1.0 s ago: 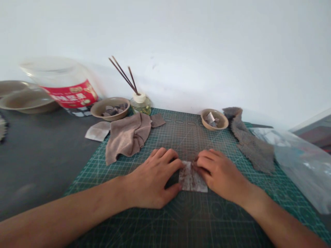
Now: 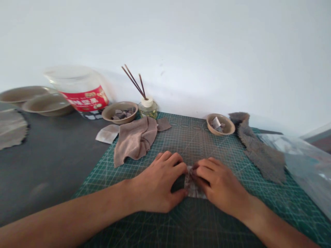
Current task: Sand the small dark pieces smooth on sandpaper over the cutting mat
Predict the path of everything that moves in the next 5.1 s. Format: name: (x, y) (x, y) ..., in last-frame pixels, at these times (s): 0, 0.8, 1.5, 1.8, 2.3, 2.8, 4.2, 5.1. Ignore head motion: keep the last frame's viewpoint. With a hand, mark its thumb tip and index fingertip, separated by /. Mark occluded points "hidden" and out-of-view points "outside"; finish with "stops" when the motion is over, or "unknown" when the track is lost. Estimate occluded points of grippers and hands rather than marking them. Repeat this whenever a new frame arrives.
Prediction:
small flat dark piece: (192, 172) (199, 170) (196, 172) (193, 182) (204, 173) (194, 188) (196, 184) (203, 173)
right hand: (198, 176)/(200, 183) (203, 179)/(204, 185) (202, 179)/(203, 185) (202, 180)/(202, 186) (204, 182)/(207, 188) (202, 184)/(204, 189) (203, 185)/(205, 191) (202, 181)/(205, 187)

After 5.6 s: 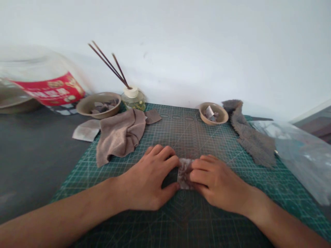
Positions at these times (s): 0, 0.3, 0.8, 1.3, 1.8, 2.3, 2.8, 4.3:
stained sandpaper square: (188, 174) (189, 175) (191, 173) (189, 175) (191, 173) (195, 179) (188, 182) (196, 210)
small flat dark piece: (188, 177) (189, 179) (194, 159) (191, 185) (198, 159) hidden hidden hidden
left hand: (176, 185)/(178, 171) (176, 184)/(177, 171) (177, 185)/(178, 170) (177, 186)/(178, 171) (177, 186)/(179, 170) (176, 163)/(178, 155) (181, 176)/(179, 161) (191, 208)/(189, 188)
right hand: (195, 174)/(196, 179) (194, 174)/(197, 180) (194, 168)/(199, 174) (195, 176)/(198, 183) (197, 170)/(202, 176) (204, 156)/(208, 165) (192, 186)/(191, 185) (202, 208)/(199, 188)

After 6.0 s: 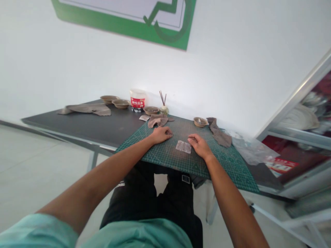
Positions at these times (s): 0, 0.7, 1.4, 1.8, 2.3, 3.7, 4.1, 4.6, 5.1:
right hand: (189, 139)/(188, 138) (189, 139)/(189, 138) (195, 137)/(196, 136) (194, 138)/(195, 136) (194, 138)/(194, 137) (185, 146)/(185, 144) (183, 147)/(184, 145) (180, 149)/(181, 148) (182, 147)/(184, 148)

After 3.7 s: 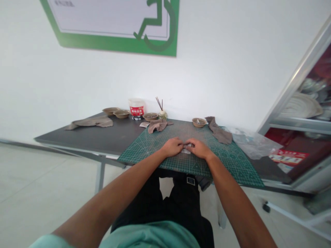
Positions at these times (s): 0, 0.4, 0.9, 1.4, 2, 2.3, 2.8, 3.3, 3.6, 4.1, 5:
left hand: (185, 147)/(184, 144) (180, 145)/(179, 141) (176, 153)/(177, 147) stops
right hand: (184, 147)/(185, 145) (183, 149)/(184, 146) (180, 151)/(182, 149) (182, 149)/(184, 149) (182, 153)/(182, 154) (184, 152)/(184, 153) (183, 154)/(183, 155) (183, 150)/(183, 151) (183, 152)/(184, 153) (183, 151)/(183, 152) (183, 146)/(185, 146)

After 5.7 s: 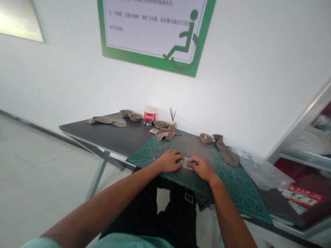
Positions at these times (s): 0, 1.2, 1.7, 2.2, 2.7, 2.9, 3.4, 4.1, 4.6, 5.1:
small dark piece: hidden hidden hidden hidden hidden hidden (191, 138) hidden hidden (183, 138)
pinkish-brown cloth: (166, 135) (166, 135) (166, 135) (166, 135) (166, 135) (166, 135) (166, 135) (166, 135) (166, 135) (160, 130)
left hand: (181, 165)/(183, 158) (183, 166)/(186, 161) (182, 140)/(184, 138) (162, 123)/(161, 123) (166, 124)/(164, 124) (167, 119)/(164, 118) (190, 141)/(190, 141) (185, 142)/(185, 142) (184, 142)/(184, 142) (173, 132)/(172, 133)
right hand: (188, 163)/(189, 164) (191, 163)/(191, 163) (198, 144)/(194, 142) (195, 143)/(193, 142) (194, 146)/(192, 145) (195, 145)/(193, 144) (195, 145)/(193, 140) (195, 147)/(191, 145) (197, 138)/(195, 138) (198, 139)/(196, 139)

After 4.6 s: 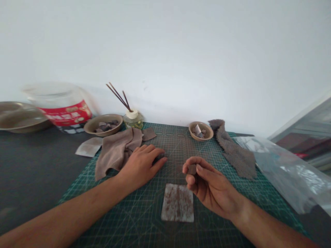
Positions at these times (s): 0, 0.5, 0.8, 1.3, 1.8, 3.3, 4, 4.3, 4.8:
small flat dark piece: (192, 169) (193, 171) (191, 174) (188, 180) hidden (182, 189) (173, 199) (172, 200) (176, 190)
pinkish-brown cloth: (117, 150) (103, 147) (94, 140) (102, 152) stops
pale sandpaper with a brown streak: hidden hidden (125, 143) (130, 142) (134, 144) (171, 209) (170, 212) (170, 213) (178, 202)
left hand: (166, 160)/(164, 155) (137, 140)/(137, 138) (115, 123)/(114, 124) (133, 144)/(129, 143) (135, 149)/(138, 144) (165, 205)/(176, 199) (159, 216)/(162, 203) (159, 215)/(167, 202) (168, 215)/(173, 185)
right hand: (196, 167)/(190, 165) (199, 169)/(193, 166) (195, 172)/(189, 170) (192, 177)/(185, 177) (205, 224)/(185, 222) (183, 196)/(182, 193) (177, 211)/(173, 215) (176, 212)/(172, 218) (180, 196)/(179, 200)

